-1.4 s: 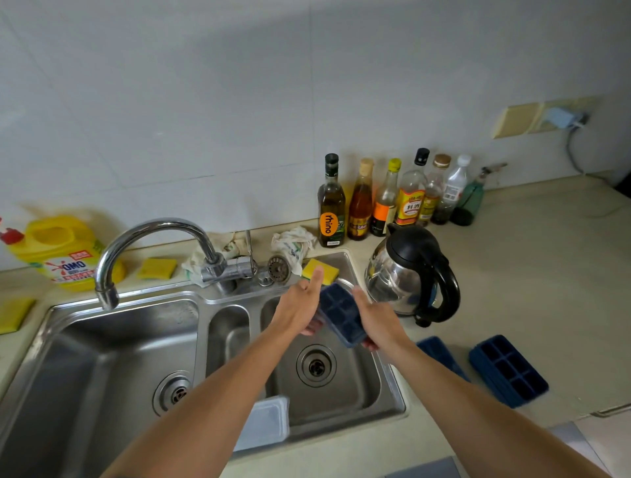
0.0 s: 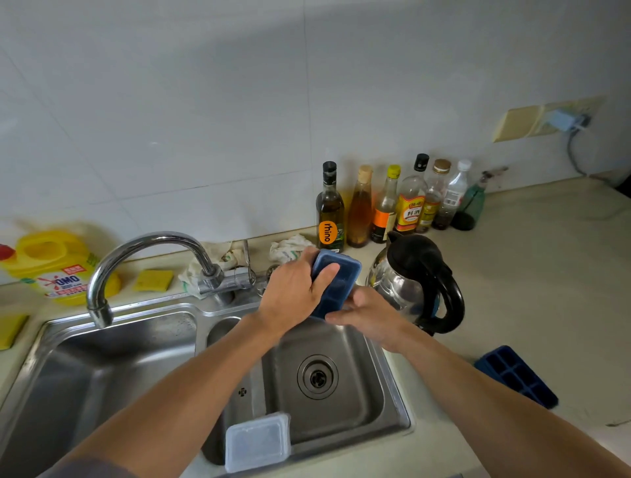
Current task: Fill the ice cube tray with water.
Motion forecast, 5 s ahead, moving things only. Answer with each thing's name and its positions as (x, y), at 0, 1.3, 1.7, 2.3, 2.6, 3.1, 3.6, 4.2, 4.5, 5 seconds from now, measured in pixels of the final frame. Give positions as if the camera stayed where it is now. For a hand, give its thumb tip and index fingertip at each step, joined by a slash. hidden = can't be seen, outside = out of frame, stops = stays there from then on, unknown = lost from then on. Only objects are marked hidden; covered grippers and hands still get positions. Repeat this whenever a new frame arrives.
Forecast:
blue ice cube tray with clear lid: (334, 284) (336, 324) (333, 306) (384, 361) (446, 373) (451, 374) (455, 371) (464, 373) stops
blue ice cube tray: (517, 376) (517, 376) (517, 376) (517, 376) (517, 376) (517, 376) (503, 376) (519, 352) (502, 355) (353, 355)
left hand: (334, 260)/(320, 253) (331, 337)/(339, 307) (330, 316)/(330, 297) (368, 348)/(370, 349) (428, 363)/(428, 366) (437, 384)/(432, 373) (451, 382)/(439, 365) (458, 367)/(447, 350) (488, 338)/(475, 335) (325, 363)/(334, 357)
right hand: (325, 318)/(320, 296) (337, 298)/(330, 291) (341, 311)/(343, 292) (402, 374)/(400, 355) (480, 379)/(472, 377) (490, 382)/(477, 374) (513, 394)/(529, 373) (533, 379)/(546, 358) (528, 387)/(525, 351) (380, 374)/(386, 341)

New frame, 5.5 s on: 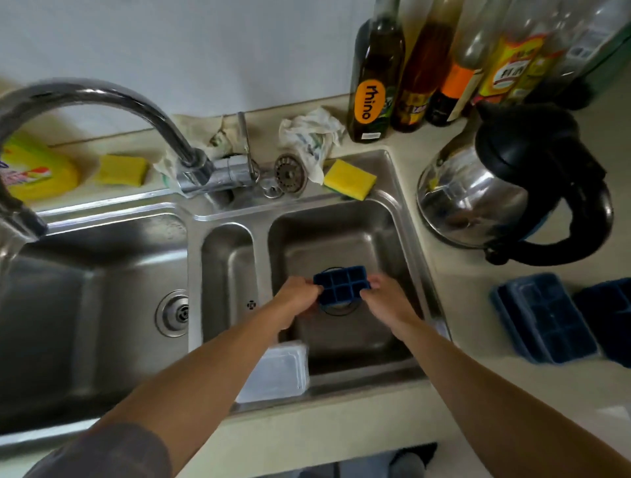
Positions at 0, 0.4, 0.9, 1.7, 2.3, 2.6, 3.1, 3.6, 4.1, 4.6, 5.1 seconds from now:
steel kettle with black handle: (513, 182) (513, 182) (513, 182) (503, 186) (435, 229) (420, 287) (437, 356) (429, 364) (421, 353) (422, 353) (427, 360)
left hand: (319, 289)/(320, 289) (321, 293)/(316, 295) (351, 261)/(358, 269) (382, 284)/(391, 288) (339, 264)/(347, 268) (324, 274)/(341, 271) (361, 344)/(386, 337) (357, 359)/(382, 357) (347, 350)/(368, 345) (346, 350)/(369, 347) (354, 357)/(372, 351)
right hand: (363, 294)/(356, 288) (360, 301)/(349, 292) (496, 247)/(475, 255) (619, 172)/(561, 222) (540, 227)/(496, 274) (557, 303)/(508, 356) (604, 431)/(547, 457) (572, 427)/(532, 458) (542, 398)/(519, 446) (542, 393)/(517, 435) (562, 405)/(532, 446)

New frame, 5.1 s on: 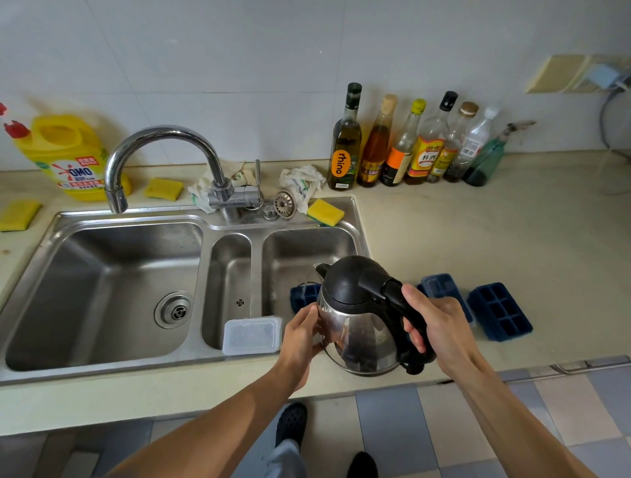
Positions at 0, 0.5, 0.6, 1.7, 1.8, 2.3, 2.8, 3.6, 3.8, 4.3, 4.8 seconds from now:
steel kettle with black handle: (363, 315) (368, 316) (370, 315) (379, 311) (379, 311) (373, 307) (370, 302) (390, 225) (398, 219) (411, 210) (413, 208)
left hand: (315, 309)/(327, 308) (322, 309)/(333, 309) (324, 307)/(335, 308) (332, 299)/(346, 305) (332, 298)/(347, 305) (327, 298)/(341, 303) (323, 291)/(334, 292) (367, 204)/(372, 203) (378, 199)/(376, 195) (391, 200)/(391, 195) (253, 290)/(255, 294)
right hand: (404, 283)/(401, 323) (415, 286)/(408, 323) (417, 286)/(411, 324) (428, 279)/(422, 318) (426, 277)/(421, 318) (421, 273)/(416, 314) (414, 270)/(411, 308) (432, 206)/(409, 232) (439, 201)/(416, 225) (451, 198)/(455, 209) (303, 295)/(309, 304)

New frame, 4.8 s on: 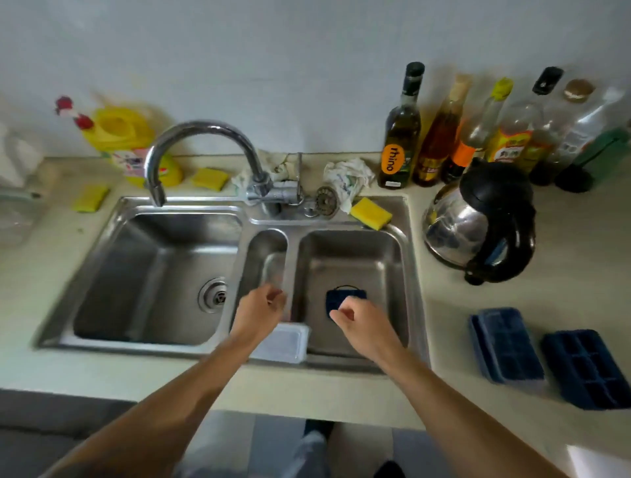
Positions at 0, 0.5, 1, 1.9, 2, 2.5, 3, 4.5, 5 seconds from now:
blue ice cube tray: (345, 301) (345, 301) (345, 301) (345, 301) (345, 301) (348, 301) (350, 299) (385, 263) (389, 262)
clear plastic tray lid: (280, 342) (284, 340) (322, 305) (350, 304) (350, 304) (349, 305) (352, 303) (385, 264) (389, 263)
left hand: (282, 295)/(284, 299) (255, 338)/(255, 342) (293, 301)/(293, 295) (332, 298)/(327, 289) (331, 298)/(326, 291) (324, 296)/(324, 297) (331, 286)/(328, 296) (398, 202)/(381, 229) (396, 208)/(376, 240)
right hand: (333, 310)/(338, 320) (301, 346)/(305, 351) (341, 311)/(345, 314) (366, 300)/(367, 298) (367, 299)/(367, 297) (368, 303)/(364, 307) (368, 299)/(364, 304) (400, 226)/(403, 265) (408, 222)/(393, 256)

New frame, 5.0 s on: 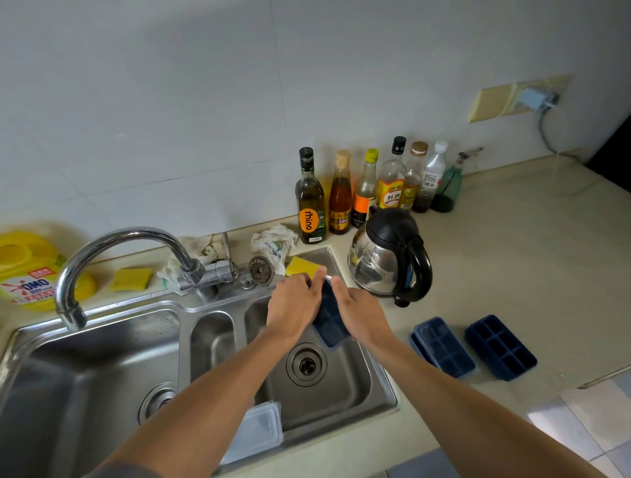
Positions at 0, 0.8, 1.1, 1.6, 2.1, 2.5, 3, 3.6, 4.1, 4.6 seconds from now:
blue ice cube tray: (330, 315) (331, 317) (327, 327) (312, 294) (311, 290) (314, 301) (316, 318) (330, 325) (440, 344) (451, 344)
clear plastic tray lid: (330, 314) (331, 315) (328, 325) (312, 293) (311, 289) (315, 300) (316, 317) (330, 324) (440, 343) (451, 343)
left hand: (321, 267)/(313, 298) (319, 282)/(317, 300) (323, 292)/(323, 316) (307, 261)/(308, 273) (308, 257)/(306, 261) (314, 272)/(309, 273) (310, 326)/(310, 314) (326, 327)/(327, 331) (421, 344)/(424, 349) (438, 349)/(434, 343)
right hand: (334, 276)/(332, 308) (341, 285)/(335, 306) (336, 285)/(328, 303) (317, 311)/(311, 307) (317, 317)/(311, 304) (322, 328)/(316, 316) (323, 303)/(323, 292) (335, 317)/(340, 313) (456, 346)/(455, 341) (471, 348)/(458, 336)

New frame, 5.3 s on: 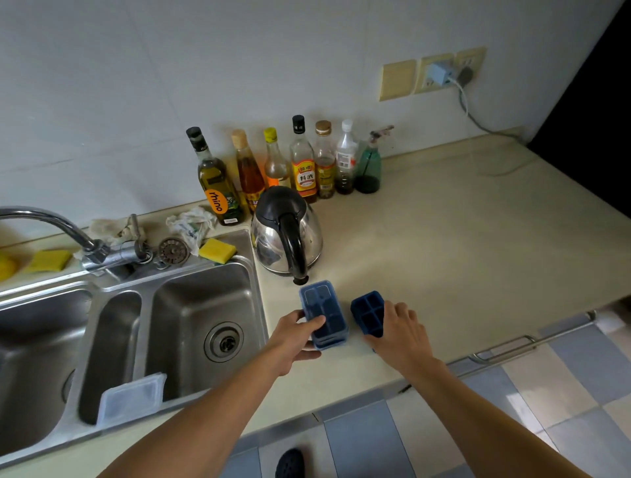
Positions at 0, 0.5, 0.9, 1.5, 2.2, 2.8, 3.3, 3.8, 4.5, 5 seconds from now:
blue ice cube tray: (322, 311) (336, 297) stops
blue ice cube tray: (371, 313) (394, 307) (396, 304) (319, 277) (194, 317) (214, 334) stops
steel kettle with black handle: (286, 233) (286, 233) (286, 233) (286, 233) (286, 233) (286, 233) (286, 233) (286, 233) (278, 254) (249, 313)
clear plastic tray lid: (322, 309) (336, 296) stops
left hand: (323, 318)/(314, 314) (337, 302)/(326, 301) (329, 301)/(317, 305) (266, 272)/(277, 281) (175, 314)/(178, 312) (200, 335)/(206, 336) (190, 326)/(198, 329) (205, 286)/(210, 290) (202, 287)/(212, 294) (202, 313)/(218, 316)
right hand: (364, 332)/(385, 306) (389, 329)/(408, 310) (395, 326)/(411, 305) (319, 293)/(327, 259) (196, 327)/(210, 303) (230, 334)/(216, 328) (227, 304)/(231, 297) (291, 210)/(297, 226) (290, 242)/(278, 271) (259, 294)/(253, 331)

